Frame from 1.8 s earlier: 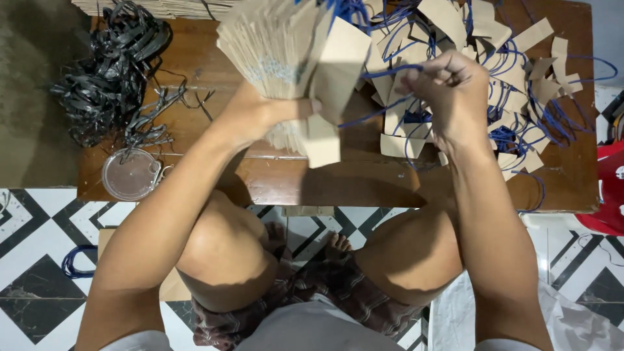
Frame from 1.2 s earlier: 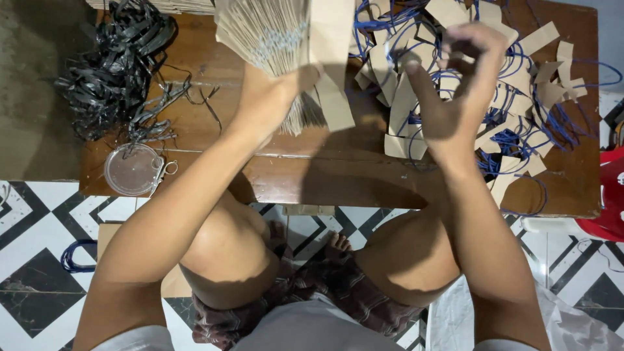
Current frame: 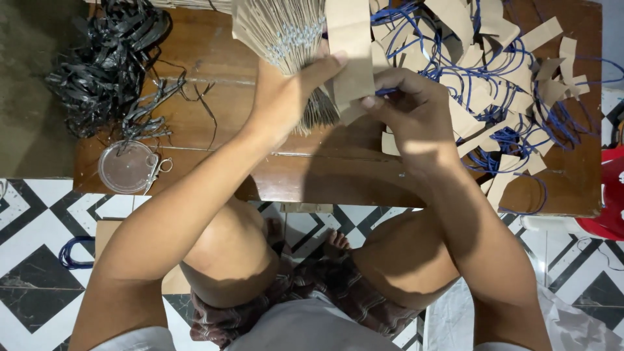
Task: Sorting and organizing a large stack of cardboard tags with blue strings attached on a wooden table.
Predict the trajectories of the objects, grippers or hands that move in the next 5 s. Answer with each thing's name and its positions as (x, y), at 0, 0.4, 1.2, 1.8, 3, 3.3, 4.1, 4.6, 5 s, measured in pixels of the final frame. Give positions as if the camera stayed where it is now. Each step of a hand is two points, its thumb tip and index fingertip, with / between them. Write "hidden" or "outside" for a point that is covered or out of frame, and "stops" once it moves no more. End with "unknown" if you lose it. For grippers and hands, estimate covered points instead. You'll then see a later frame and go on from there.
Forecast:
thick stack of cardboard tags with blue strings: (295, 57) (298, 59) (339, 88) (334, 74) (372, 105) (356, 79) (331, 85) (301, 57) (290, 55)
cardboard tag with blue string: (351, 54) (356, 70) (383, 93) (371, 91) hidden hidden hidden hidden hidden
cardboard tag with blue string: hidden hidden hidden hidden hidden hidden hidden (381, 42) (441, 44)
left hand: (336, 63)/(329, 39) (335, 63)/(343, 62) (379, 124)/(375, 96) (371, 105)/(376, 78) (369, 151)/(373, 117) (362, 119)/(361, 108) (344, 111)/(348, 102) (333, 64)/(331, 49) (318, 38)/(330, 41)
right hand: (365, 107)/(366, 92) (392, 104)/(392, 74) (377, 95)/(406, 56) (368, 102)/(367, 61) (350, 109)/(356, 66) (412, 80)/(423, 15) (433, 93)/(441, 75) (464, 43)/(467, 42) (500, 38)/(498, 34)

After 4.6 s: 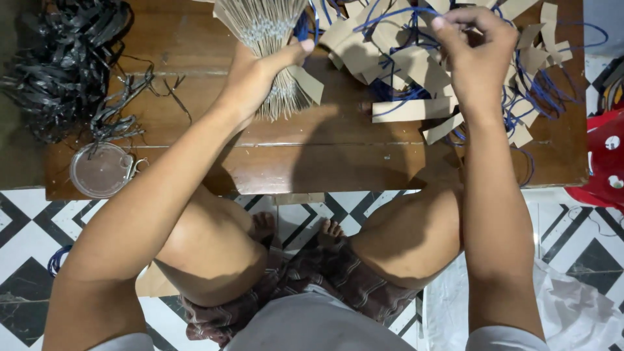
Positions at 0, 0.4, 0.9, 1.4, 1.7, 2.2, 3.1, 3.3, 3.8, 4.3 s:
thick stack of cardboard tags with blue strings: (273, 47) (260, 44) (253, 44) (286, 60) (293, 68) (286, 65) (266, 52) (277, 56) (281, 60) (332, 94)
cardboard tag with blue string: (356, 27) (415, 25) (291, 43) (319, 81) (326, 86) (350, 69) (408, 48) (326, 62) (337, 90) hidden
cardboard tag with blue string: hidden hidden hidden (349, 58) (336, 107) stops
left hand: (305, 51)/(304, 37) (285, 25)/(300, 28) (282, 43)/(295, 40) (313, 88)/(313, 38) (312, 100)/(321, 55) (320, 95)/(318, 38) (293, 42)/(315, 53) (297, 59)/(303, 44) (316, 76)/(323, 47) (330, 138)/(343, 115)
right hand: (439, 23)/(442, 22) (473, 14)/(471, 11) (393, 77)/(392, 72) (328, 97)/(355, 26) (352, 78)/(355, 45) (372, 58)/(366, 68) (392, 41)/(413, 33) (334, 82)/(335, 78) (349, 109)/(325, 81) (324, 107)/(338, 40)

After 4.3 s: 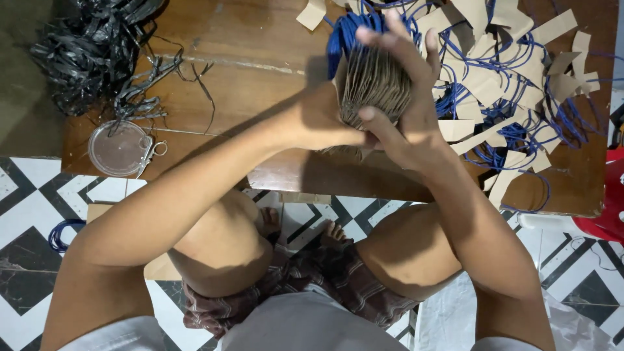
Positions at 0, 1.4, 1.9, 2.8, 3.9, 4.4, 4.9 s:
thick stack of cardboard tags with blue strings: (369, 96) (362, 89) (324, 73) (311, 66) (302, 61) (327, 66) (309, 56)
cardboard tag with blue string: (415, 132) (415, 132) (415, 132) (434, 130) (483, 71) (390, 120) (386, 49)
left hand: (359, 139)/(373, 118) (377, 138)/(382, 85) (352, 99)/(344, 64) (344, 71)/(333, 56) (325, 41)/(343, 54) (352, 74)/(371, 57) (333, 65)/(352, 28)
right hand: (360, 108)/(385, 42) (432, 111)/(428, 38) (438, 94)/(456, 84) (436, 97)/(437, 84) (611, 28)/(595, 18) (467, 38)/(464, 35) (496, 32)/(478, 37)

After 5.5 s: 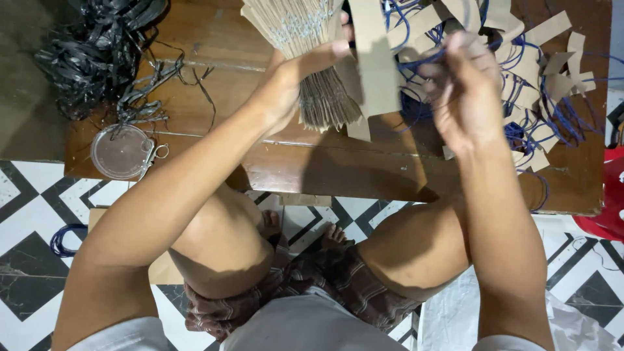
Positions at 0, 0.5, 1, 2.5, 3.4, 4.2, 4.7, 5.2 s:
thick stack of cardboard tags with blue strings: (312, 51) (333, 60) (328, 65) (348, 83) (372, 110) (382, 103) (312, 63) (291, 59)
cardboard tag with blue string: (358, 125) (358, 125) (358, 125) (358, 125) (358, 125) (358, 125) (358, 125) (349, 101)
cardboard tag with blue string: (375, 59) (382, 90) (363, 89) hidden hidden hidden hidden hidden
left hand: (338, 59)/(342, 15) (365, 80)/(363, 51) (358, 75)/(362, 49) (372, 113)/(380, 67) (373, 163)/(384, 122) (372, 154)/(383, 106) (344, 76)/(341, 45) (311, 48)/(319, 42)
right hand: (456, 43)/(451, 41) (381, 72)/(388, 27) (356, 100)/(367, 50) (377, 90)/(412, 29) (362, 128)/(375, 68) (355, 115)/(365, 66) (436, 54)/outside (363, 142)/(350, 101)

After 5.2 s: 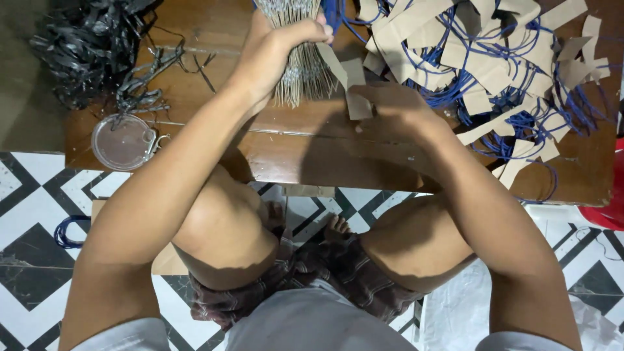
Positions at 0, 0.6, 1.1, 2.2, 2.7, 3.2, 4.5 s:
thick stack of cardboard tags with blue strings: (297, 44) (308, 39) (321, 42) (328, 47) (318, 39) (319, 42) (377, 100)
cardboard tag with blue string: (356, 90) (436, 37) (402, 48) (371, 63) (363, 52) (363, 55) hidden
left hand: (320, 32)/(329, 25) (337, 47)/(344, 47) (346, 51)/(369, 50) (367, 77)/(376, 37) (357, 51)/(361, 5) (365, 62)/(364, 6) (377, 152)/(391, 115)
right hand: (368, 134)/(356, 90) (425, 78)/(438, 39) (392, 103)/(396, 53) (355, 97)/(368, 44) (363, 96)/(369, 52) (363, 94)/(362, 55) (375, 111)/(398, 40)

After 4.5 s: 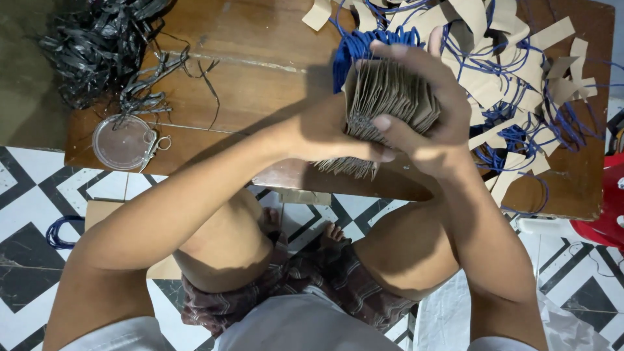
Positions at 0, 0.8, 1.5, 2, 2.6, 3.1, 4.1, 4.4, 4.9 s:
thick stack of cardboard tags with blue strings: (380, 109) (376, 148) (375, 154) (374, 150) (376, 146) (315, 53) (312, 47) (306, 46) (306, 45)
small bunch of cardboard tags with blue strings: hidden hidden hidden hidden hidden (425, 85) (433, 60) (422, 100) (400, 103)
left hand: (380, 160)/(393, 124) (367, 184)/(378, 175) (372, 181)/(390, 167) (368, 176)/(361, 165) (371, 172)/(374, 164) (333, 61)/(336, 45) (337, 51)/(337, 20) (325, 39)/(325, 19) (332, 46)/(338, 29)
right hand: (378, 120)/(401, 53) (377, 145)/(368, 111) (395, 111)/(393, 122) (401, 102)/(391, 119) (425, 115)/(389, 111) (447, 40)/(446, 34) (450, 55)/(453, 48) (477, 40)/(462, 41) (410, 129)/(411, 98)

